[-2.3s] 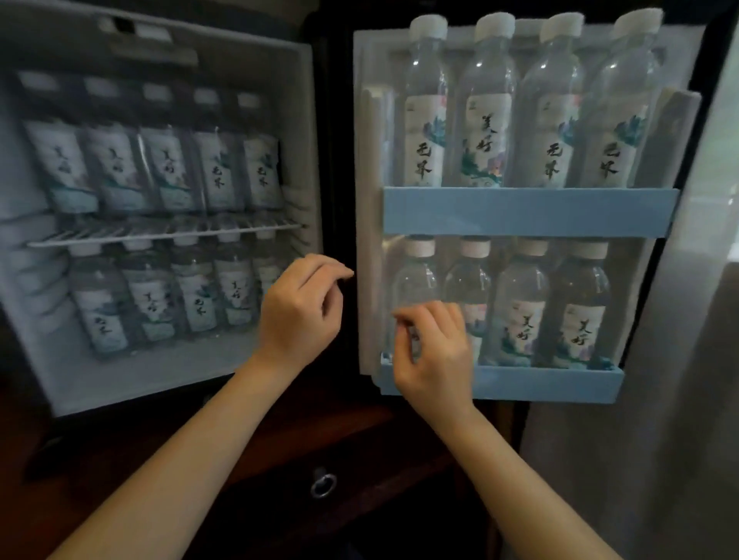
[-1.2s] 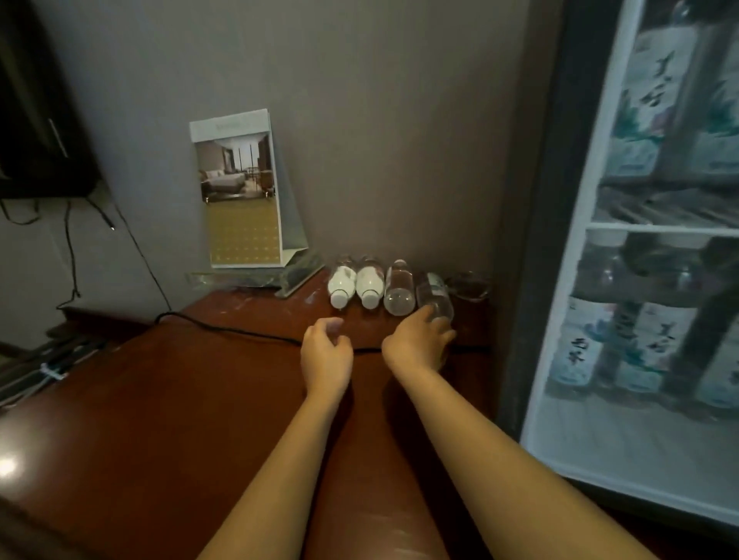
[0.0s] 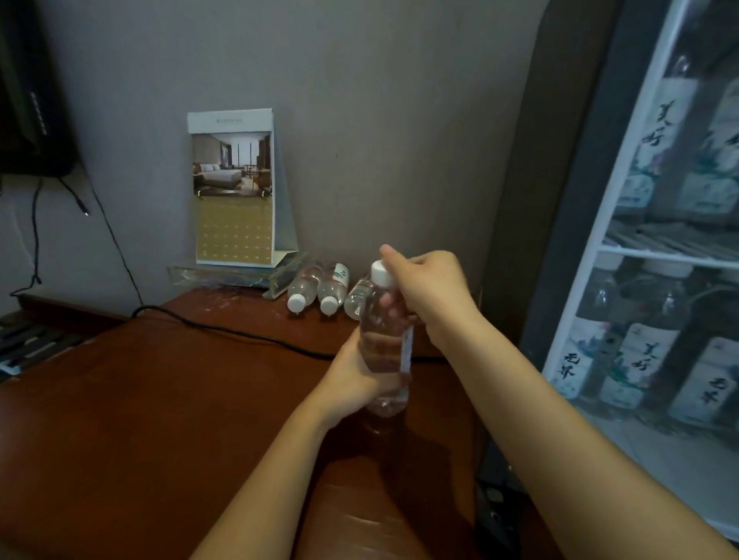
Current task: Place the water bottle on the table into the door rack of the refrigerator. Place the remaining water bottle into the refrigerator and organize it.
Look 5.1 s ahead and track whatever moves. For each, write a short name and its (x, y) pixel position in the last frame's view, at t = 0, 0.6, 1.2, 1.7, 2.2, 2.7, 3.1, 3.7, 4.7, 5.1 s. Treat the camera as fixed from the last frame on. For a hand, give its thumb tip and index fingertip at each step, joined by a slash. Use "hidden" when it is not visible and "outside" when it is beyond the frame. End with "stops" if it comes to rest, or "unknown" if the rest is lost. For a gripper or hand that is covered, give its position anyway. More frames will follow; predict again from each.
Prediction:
clear water bottle with white cap: (386, 341) (388, 373) (549, 433) outside outside outside outside stops
clear water bottle with white cap: (358, 297) (358, 297) (358, 297) (358, 297) (358, 297) (358, 297) (358, 297) (358, 297) (352, 296) (322, 333)
left hand: (415, 384)/(400, 332) (390, 397)/(400, 352) (547, 399)/(513, 354) outside outside outside outside (312, 347)/(327, 329) (300, 318)/(305, 314) (291, 279)/(325, 292)
right hand: (380, 243)/(378, 290) (363, 297)/(390, 297) (479, 501)/(496, 384) outside outside outside outside (382, 377)/(369, 362) (363, 284)/(351, 291) (349, 341)/(312, 360)

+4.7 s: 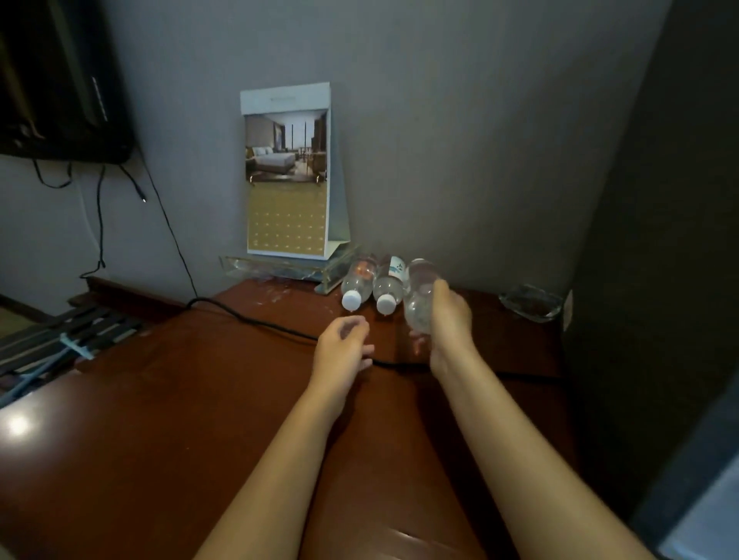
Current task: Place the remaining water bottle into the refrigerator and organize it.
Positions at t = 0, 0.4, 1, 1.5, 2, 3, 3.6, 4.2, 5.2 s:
clear water bottle with white cap: (421, 297) (410, 355) hidden hidden outside outside stops
clear water bottle with white cap: (390, 285) (390, 285) (390, 285) (390, 285) (390, 285) (390, 285) (390, 285) (392, 283) (428, 409)
left hand: (362, 321)/(367, 316) (373, 285)/(403, 298) unknown
right hand: (436, 284)/(419, 291) (455, 374)/(400, 391) unknown

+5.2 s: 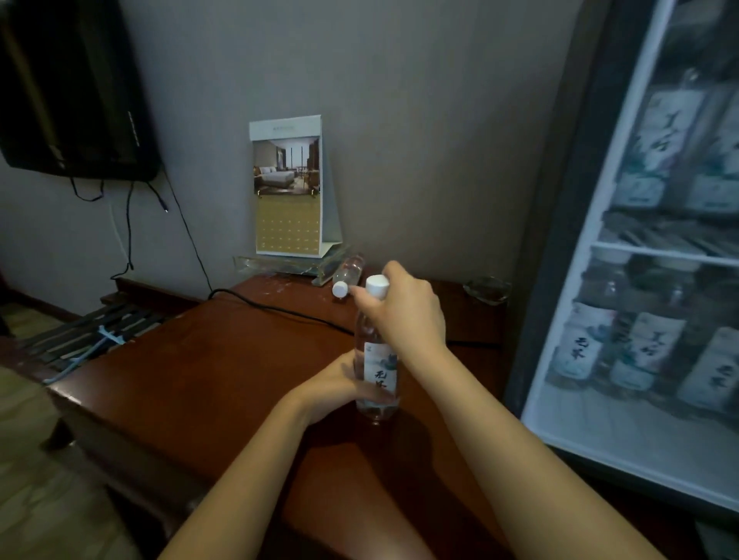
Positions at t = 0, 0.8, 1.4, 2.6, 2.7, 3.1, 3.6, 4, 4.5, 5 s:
clear water bottle with white cap: (376, 350) outside outside outside stops
clear water bottle with white cap: (348, 274) (348, 274) (348, 274) (348, 274) (348, 274) (348, 274) (346, 273) (348, 274) (358, 277) (364, 310)
left hand: (394, 409)/(403, 375) outside/(732, 207) outside (432, 302)/(463, 298) (378, 315)/(402, 309) (324, 310)/(329, 302) (319, 307)/(323, 296) (325, 308)/(330, 293) (345, 310)/(329, 278) (384, 333)/(371, 307)
right hand: (349, 283)/(383, 289) (714, 323)/outside outside (500, 327)/(488, 323) (443, 336)/(435, 330) (369, 311)/(362, 306) (333, 297)/(330, 270) (337, 301)/(335, 289) (351, 261)/(361, 251) (340, 257)/(353, 259)

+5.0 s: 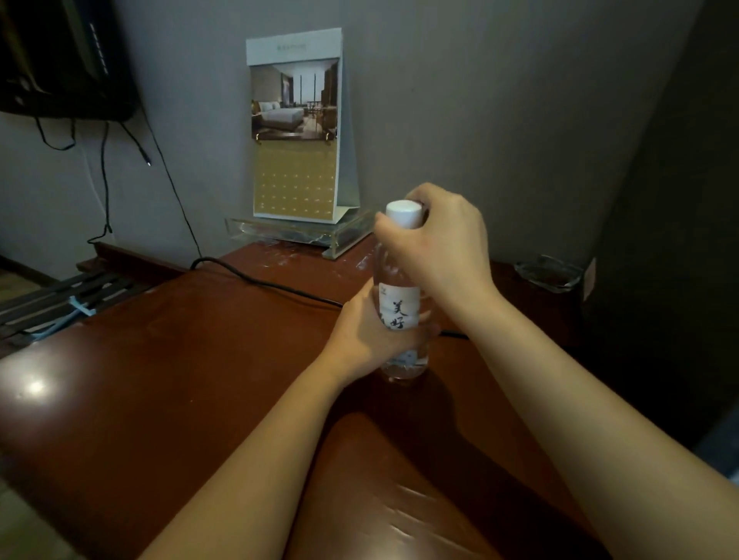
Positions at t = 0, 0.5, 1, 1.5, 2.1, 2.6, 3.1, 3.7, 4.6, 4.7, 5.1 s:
clear water bottle with white cap: (403, 294) (414, 300) (436, 351) outside outside outside hidden hidden hidden hidden outside
left hand: (440, 330)/(413, 289) (449, 341)/(430, 302) (483, 404)/(454, 353) outside/(599, 536) outside outside unknown
right hand: (380, 213)/(398, 218) (399, 220)/(427, 229) (417, 250)/(448, 257) (696, 515)/(707, 469) outside outside unknown

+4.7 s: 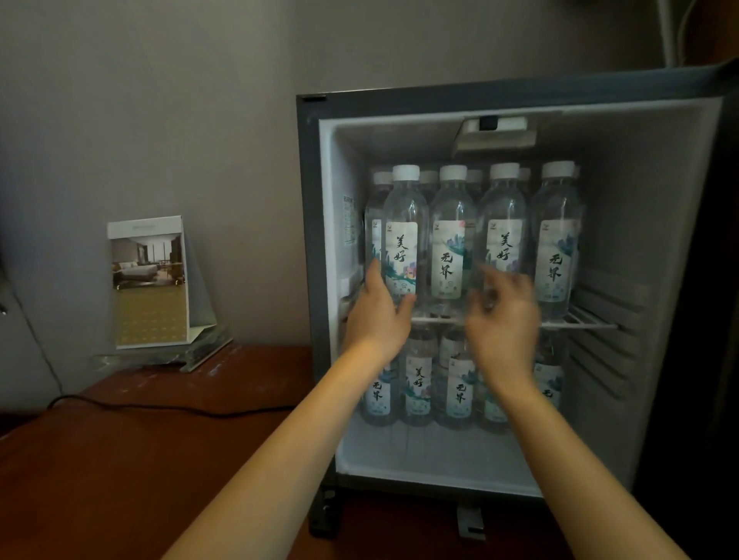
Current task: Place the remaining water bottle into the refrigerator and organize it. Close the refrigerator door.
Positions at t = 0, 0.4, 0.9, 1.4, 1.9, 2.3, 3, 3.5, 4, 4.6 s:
clear water bottle with white cap: (404, 242) (405, 244) (404, 244) (407, 243) (430, 250) (430, 250) (430, 250) (430, 250) (430, 250) hidden
left hand: (409, 290)/(379, 254) (419, 291)/(381, 248) (414, 293)/(378, 248) (423, 308)/(391, 254) outside outside unknown
right hand: (474, 290)/(482, 256) (516, 285)/(575, 230) (528, 296)/(559, 252) (538, 304)/(562, 272) outside unknown

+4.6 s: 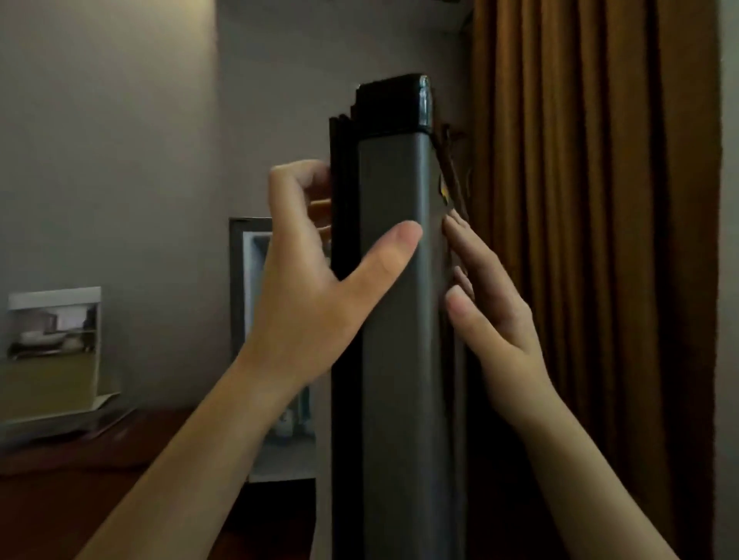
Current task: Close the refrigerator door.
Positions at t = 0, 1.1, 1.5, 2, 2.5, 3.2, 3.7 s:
mini fridge door: (393, 358) (346, 357) (353, 348) (348, 344) (343, 341) stops
left hand: (416, 228)/(361, 174) (232, 366)/(207, 353) (228, 373)/(223, 366) (230, 371)/(236, 369) (232, 372)/(240, 365) (221, 288)/(231, 291) (217, 275)/(236, 295)
right hand: (436, 289)/(438, 217) (273, 398)/(274, 340) (269, 414)/(275, 347) (264, 414)/(275, 343) (262, 410)/(278, 342) (287, 301)/(299, 263) (286, 281)/(292, 255)

